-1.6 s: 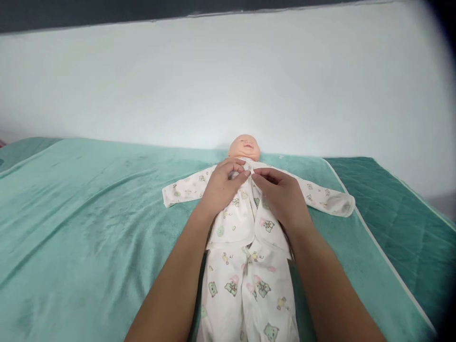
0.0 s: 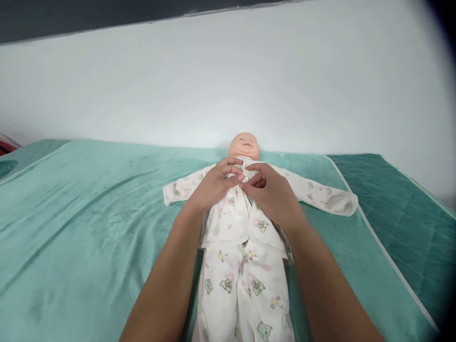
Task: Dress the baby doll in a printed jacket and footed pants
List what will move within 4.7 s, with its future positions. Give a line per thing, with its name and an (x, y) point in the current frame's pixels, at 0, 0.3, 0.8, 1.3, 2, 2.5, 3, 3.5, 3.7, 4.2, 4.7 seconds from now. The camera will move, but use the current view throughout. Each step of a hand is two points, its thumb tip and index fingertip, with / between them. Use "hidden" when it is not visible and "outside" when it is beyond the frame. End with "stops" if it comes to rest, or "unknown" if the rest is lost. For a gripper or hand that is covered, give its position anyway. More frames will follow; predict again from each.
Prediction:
left hand: (245, 174)/(246, 181) (245, 173)/(246, 180) (245, 175)/(247, 180) (242, 181)/(244, 177) (238, 191)/(241, 194) (248, 203)/(246, 207) (243, 201)/(243, 209) (247, 202)/(248, 209) (247, 203)/(248, 210) (247, 203)/(247, 212) (247, 204)/(245, 214)
right hand: (245, 183)/(246, 170) (245, 183)/(245, 170) (248, 177)/(248, 171) (253, 176)/(251, 173) (245, 207)/(260, 206) (260, 206)/(266, 217) (256, 200)/(261, 214) (254, 201)/(257, 213) (253, 201)/(255, 216) (256, 195)/(255, 206) (254, 198)/(254, 207)

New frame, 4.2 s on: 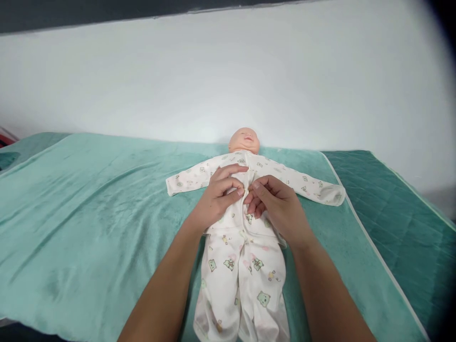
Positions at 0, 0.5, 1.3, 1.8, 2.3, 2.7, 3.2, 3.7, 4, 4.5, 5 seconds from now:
left hand: (245, 189)/(245, 198) (246, 190)/(244, 200) (241, 191)/(244, 199) (239, 192)/(244, 198) (242, 194)/(243, 198) (243, 187)/(248, 180) (212, 177)/(217, 167) (169, 193)/(169, 179) (158, 193)/(162, 177) (177, 224)/(178, 206) (203, 325)/(206, 320)
right hand: (254, 182)/(252, 193) (252, 184)/(251, 193) (245, 192)/(249, 196) (243, 193)/(247, 194) (250, 187)/(252, 187) (260, 185)/(258, 185) (276, 180)/(273, 169) (322, 212)/(330, 197) (322, 213)/(328, 197) (321, 231)/(327, 211) outside

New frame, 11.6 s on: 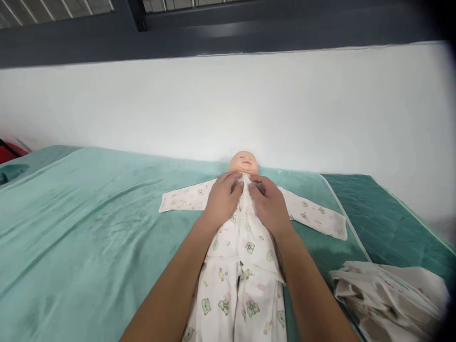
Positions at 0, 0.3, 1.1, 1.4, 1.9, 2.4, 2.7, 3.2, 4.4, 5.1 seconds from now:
left hand: (241, 182)/(246, 175) (241, 183)/(247, 177) (240, 184)/(248, 177) (239, 185)/(248, 177) (238, 187)/(251, 179) (241, 188)/(251, 179) (240, 196)/(248, 190) (240, 196)/(249, 190) (242, 196)/(248, 195) (244, 199)/(249, 197)
right hand: (252, 185)/(248, 179) (252, 186)/(248, 180) (252, 186)/(248, 181) (252, 186)/(245, 182) (251, 187)/(250, 184) (253, 187)/(253, 183) (254, 200)/(252, 187) (257, 201)/(251, 197) (254, 199)/(251, 197) (254, 201)/(248, 190)

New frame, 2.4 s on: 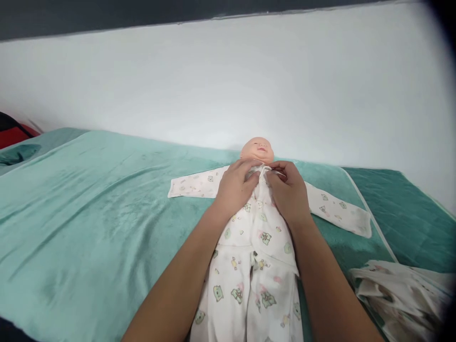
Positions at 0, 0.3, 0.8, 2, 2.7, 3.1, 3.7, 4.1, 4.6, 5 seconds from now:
left hand: (256, 175)/(267, 165) (256, 182)/(263, 177) (256, 182)/(265, 176) (257, 182)/(263, 181) (259, 186)/(266, 184) (259, 186)/(263, 189) (264, 186)/(267, 187) (265, 206)/(264, 205) (265, 207)/(260, 204) (262, 203)/(258, 203)
right hand: (269, 174)/(269, 169) (271, 187)/(269, 173) (275, 188)/(268, 184) (271, 187)/(267, 184) (271, 189)/(264, 177) (271, 188)/(269, 187) (283, 182)/(281, 180) (279, 183)/(282, 179) (267, 190)/(267, 203) (264, 195)/(264, 207)

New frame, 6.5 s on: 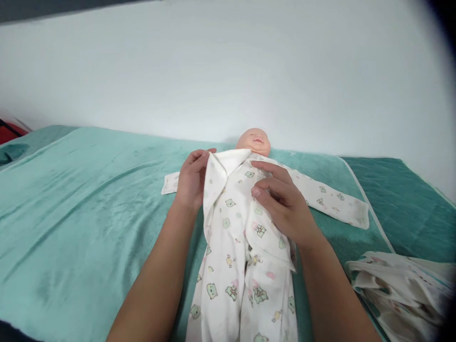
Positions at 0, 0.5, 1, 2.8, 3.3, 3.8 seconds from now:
white printed baby jacket: (253, 204) (258, 205) (281, 197) (274, 199) (253, 201) (249, 201)
left hand: (210, 155)/(209, 159) (230, 166)/(227, 164) (201, 166)/(203, 169) (209, 177)/(218, 165) (206, 183)/(209, 166) (200, 172)/(201, 170)
right hand: (255, 190)/(255, 196) (263, 183)/(274, 202) (358, 167)/(348, 171) (287, 186)/(278, 173) (223, 178)/(215, 167) (211, 180)/(210, 175)

